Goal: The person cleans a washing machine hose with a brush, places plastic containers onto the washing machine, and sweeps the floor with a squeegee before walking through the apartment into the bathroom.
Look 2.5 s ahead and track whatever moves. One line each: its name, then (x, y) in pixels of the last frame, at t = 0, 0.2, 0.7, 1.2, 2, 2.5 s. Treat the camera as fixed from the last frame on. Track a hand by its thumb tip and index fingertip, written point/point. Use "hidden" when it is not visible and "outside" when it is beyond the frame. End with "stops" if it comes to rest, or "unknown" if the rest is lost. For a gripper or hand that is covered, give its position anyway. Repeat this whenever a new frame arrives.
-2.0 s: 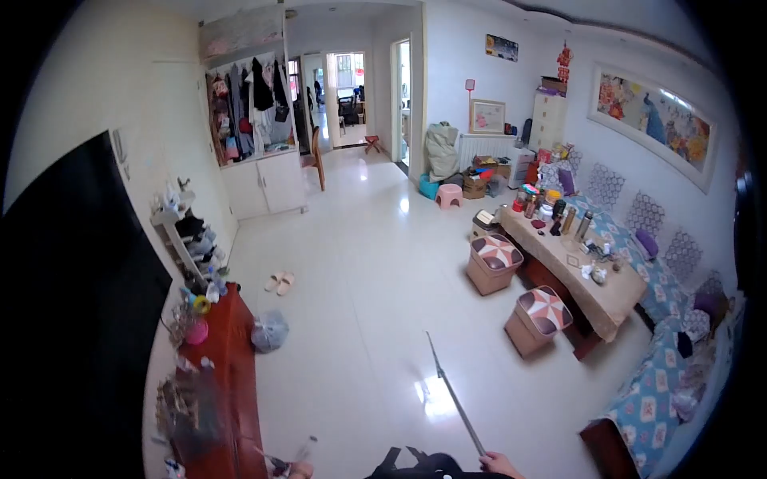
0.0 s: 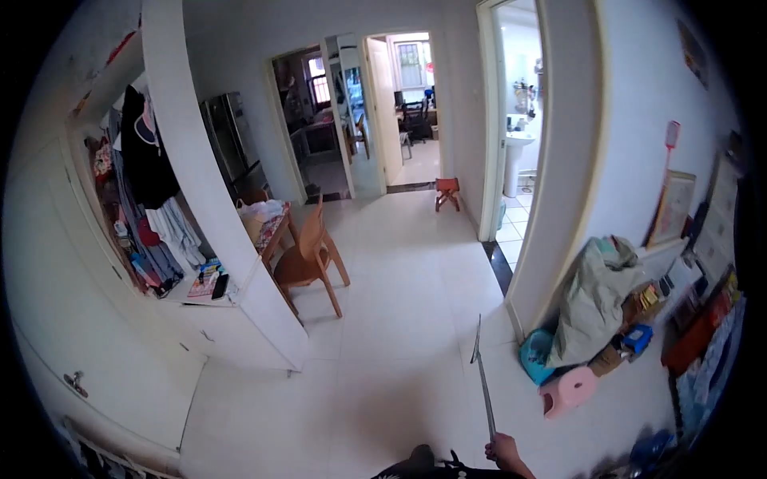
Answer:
long-handled gray squeegee: (487, 396) (496, 317) (506, 220) (511, 181) (531, 155) (538, 148)
left hand: (332, 462)/(334, 463) (386, 334)/(385, 335) (404, 293)/(402, 300) (448, 207)/(446, 210) (531, 163)/(532, 161) (538, 148)/(538, 147)
right hand: (493, 431)/(494, 433) (509, 362)/(509, 364) (507, 238)/(506, 239) (508, 192)/(507, 191) (532, 153)/(529, 152) (564, 170)/(563, 170)

